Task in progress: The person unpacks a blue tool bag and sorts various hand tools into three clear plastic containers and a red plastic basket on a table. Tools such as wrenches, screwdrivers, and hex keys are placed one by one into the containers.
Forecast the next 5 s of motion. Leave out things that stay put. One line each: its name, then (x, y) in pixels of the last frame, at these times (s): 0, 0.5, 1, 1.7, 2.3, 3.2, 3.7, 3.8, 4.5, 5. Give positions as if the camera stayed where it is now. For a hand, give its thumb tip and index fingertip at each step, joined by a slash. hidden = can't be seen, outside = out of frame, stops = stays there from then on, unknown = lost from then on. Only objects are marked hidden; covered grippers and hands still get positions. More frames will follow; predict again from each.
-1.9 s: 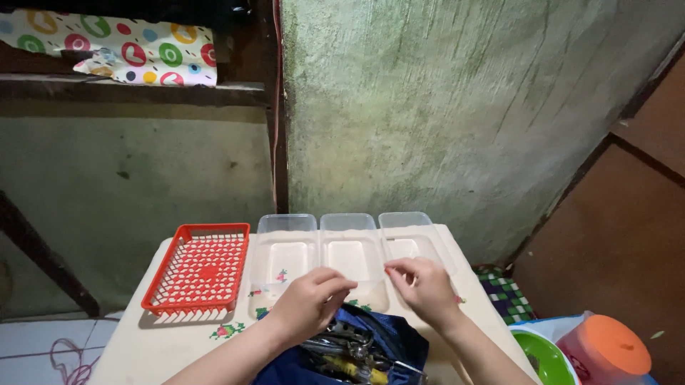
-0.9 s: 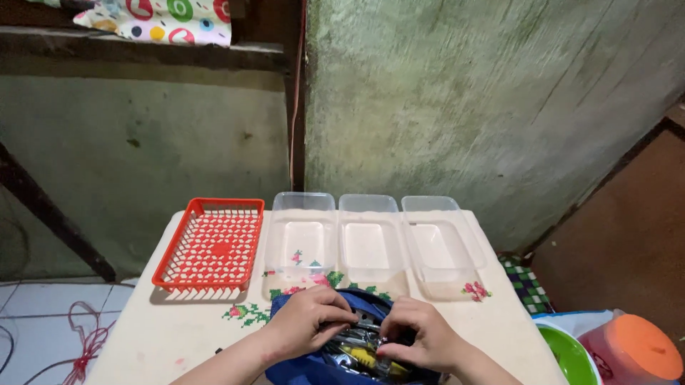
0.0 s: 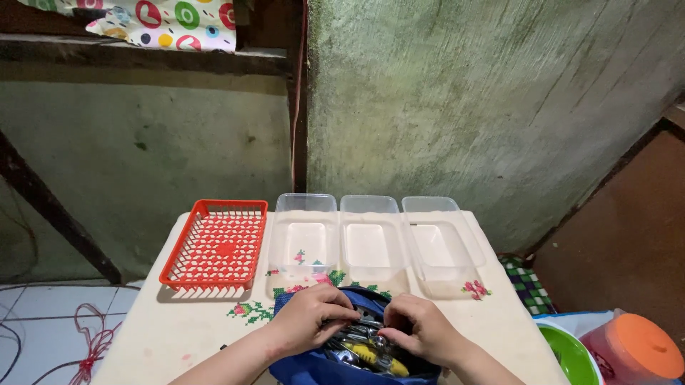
silver L-shaped hex key: hidden (368, 317) (373, 306) (372, 273) (346, 281) (331, 282) (337, 289) (339, 288) (416, 233) (433, 228)
left hand: (351, 322)/(361, 317) (353, 322)/(363, 312) (348, 313)/(356, 302) (349, 303)/(354, 297) (359, 312)/(361, 310) (348, 294)/(357, 291) (354, 303)/(366, 299) (352, 300)/(363, 292) (353, 314)/(361, 287) (362, 323)/(361, 301)
right hand: (378, 332)/(389, 327) (380, 322)/(382, 321) (401, 308)/(395, 306) (420, 299)/(409, 273) (370, 345)/(370, 318) (376, 322)/(374, 308) (373, 325)/(370, 313) (375, 322)/(374, 313) (427, 270)/(428, 270) (439, 249)/(440, 254)

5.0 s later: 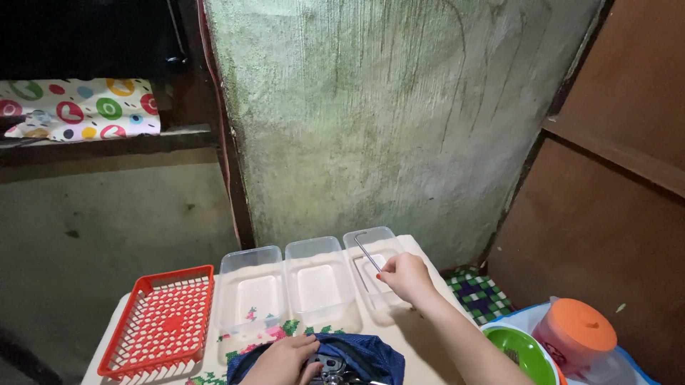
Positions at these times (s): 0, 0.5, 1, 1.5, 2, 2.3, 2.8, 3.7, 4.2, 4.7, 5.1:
silver L-shaped hex key: (370, 258) (371, 269) (370, 271) (366, 273) (388, 258) (388, 262) (391, 264) stops
left hand: (322, 365)/(321, 344) (318, 359)/(321, 341) (317, 358)/(321, 341) (318, 360)/(321, 341) (319, 359)/(322, 340) (318, 359)/(321, 340) (319, 359)/(322, 341) (307, 352)/(321, 342) (314, 376)/(318, 361) stops
right hand: (381, 275)/(384, 280) (376, 278)/(380, 281) (372, 281)/(381, 282) (370, 282)/(376, 286) (396, 264)/(395, 275) (397, 266)/(398, 283) (411, 267)/(405, 273) (358, 294)/(356, 295) (333, 369)/(332, 373) (335, 372)/(335, 374) (337, 383)/(341, 381)

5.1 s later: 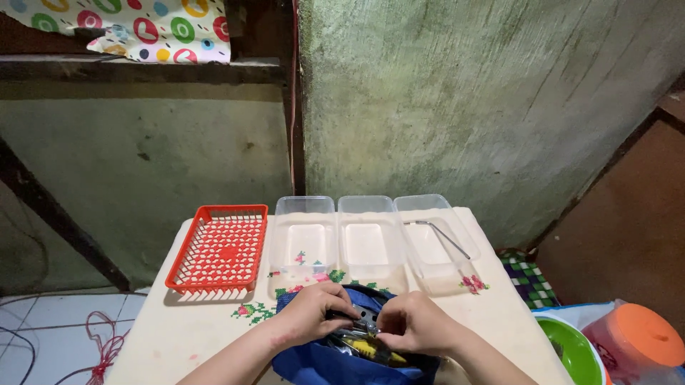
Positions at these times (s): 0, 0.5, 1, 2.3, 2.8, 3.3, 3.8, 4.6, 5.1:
chrome double-ended socket wrench: (365, 327) (362, 290) (315, 265) (244, 227) (236, 225) (251, 231) (256, 233) (254, 240) (258, 222)
left hand: (354, 325)/(360, 316) (355, 300)/(361, 292) (319, 255)/(322, 247) (239, 210)/(239, 199) (232, 216)/(231, 204) (247, 244)/(249, 220) (249, 227)/(254, 235) (243, 216)/(255, 229) (263, 221)/(263, 216)
right hand: (380, 338)/(384, 337) (373, 299)/(367, 285) (327, 301)/(323, 264) (236, 292)/(248, 237) (255, 287)/(233, 259) (251, 280)/(243, 250) (227, 282)/(246, 259) (252, 297)/(249, 277) (343, 281)/(327, 267)

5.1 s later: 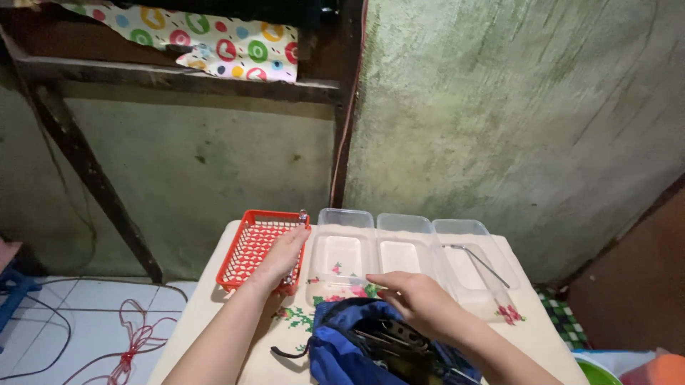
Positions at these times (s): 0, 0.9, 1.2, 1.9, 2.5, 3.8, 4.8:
chrome double-ended socket wrench: (302, 230) (299, 246) stops
blue fabric tool bag: (385, 348) (385, 348) (385, 348) (397, 351) (397, 352) (403, 355) (384, 343)
left hand: (308, 230)/(306, 225) (402, 337)/(407, 328) (394, 378)/(413, 308) (389, 372)/(407, 319) (397, 374)/(411, 319) outside/(387, 311) (374, 349)/(377, 333)
right hand: (383, 295)/(367, 280) (430, 333)/(421, 331) (431, 338)/(419, 324) (421, 356)/(425, 345) (424, 384)/(434, 361) (453, 382)/(455, 356) (418, 361)/(417, 346)

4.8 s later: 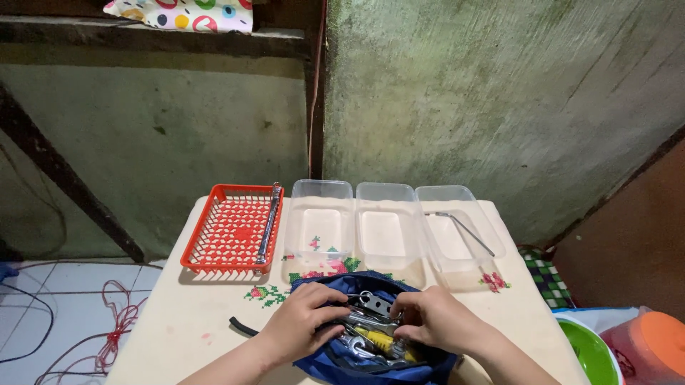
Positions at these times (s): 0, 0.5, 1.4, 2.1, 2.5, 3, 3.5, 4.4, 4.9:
silver open-ended wrench: (370, 320) (368, 313) (322, 271) (281, 241) (229, 218) (222, 218) (217, 229) (221, 232) (219, 236)
left hand: (347, 328)/(350, 311) (347, 316)/(349, 309) (324, 290)/(323, 283) (285, 258)/(287, 251) (236, 236)/(234, 226) (216, 232)/(220, 222) (197, 236)/(205, 221) stops
right hand: (395, 337)/(394, 322) (388, 310)/(386, 306) (340, 246)/(334, 218) (289, 224)/(290, 188) (235, 215)/(241, 170) (229, 212)/(243, 178) (221, 230)/(236, 196) (228, 230)/(239, 208) (226, 232)/(229, 219)

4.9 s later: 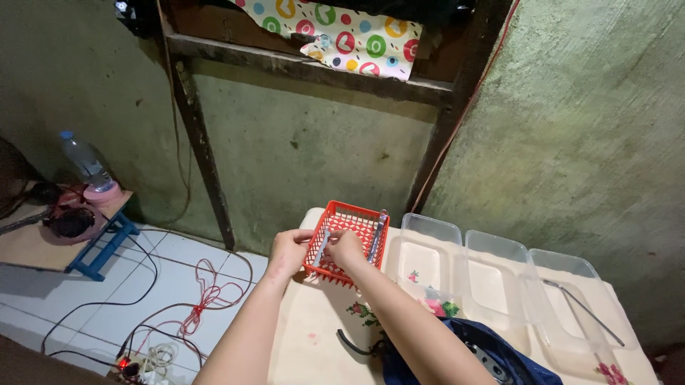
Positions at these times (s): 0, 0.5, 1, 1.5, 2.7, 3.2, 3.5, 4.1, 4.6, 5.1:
flat metal tool with holes: (492, 367) (492, 367) (492, 367) (492, 367) (492, 367) (490, 355) (498, 351) (531, 343) (507, 331) (477, 331)
left hand: (311, 246)/(320, 234) (315, 219)/(322, 218) (374, 257)/(382, 236) (410, 311)/(426, 282) outside/(453, 351) outside/(453, 355) outside/(454, 357) (452, 384)/(465, 351) (451, 369)/(460, 341) (441, 353)/(444, 327)
right hand: (326, 246)/(329, 235) (339, 239)/(344, 221) (401, 259)/(407, 226) (472, 303)/(470, 265) (473, 367)/(467, 342) (483, 359)/(480, 335) (492, 354)/(490, 329) (545, 333)/(550, 304) (547, 318)/(552, 315) (513, 307)/(512, 294)

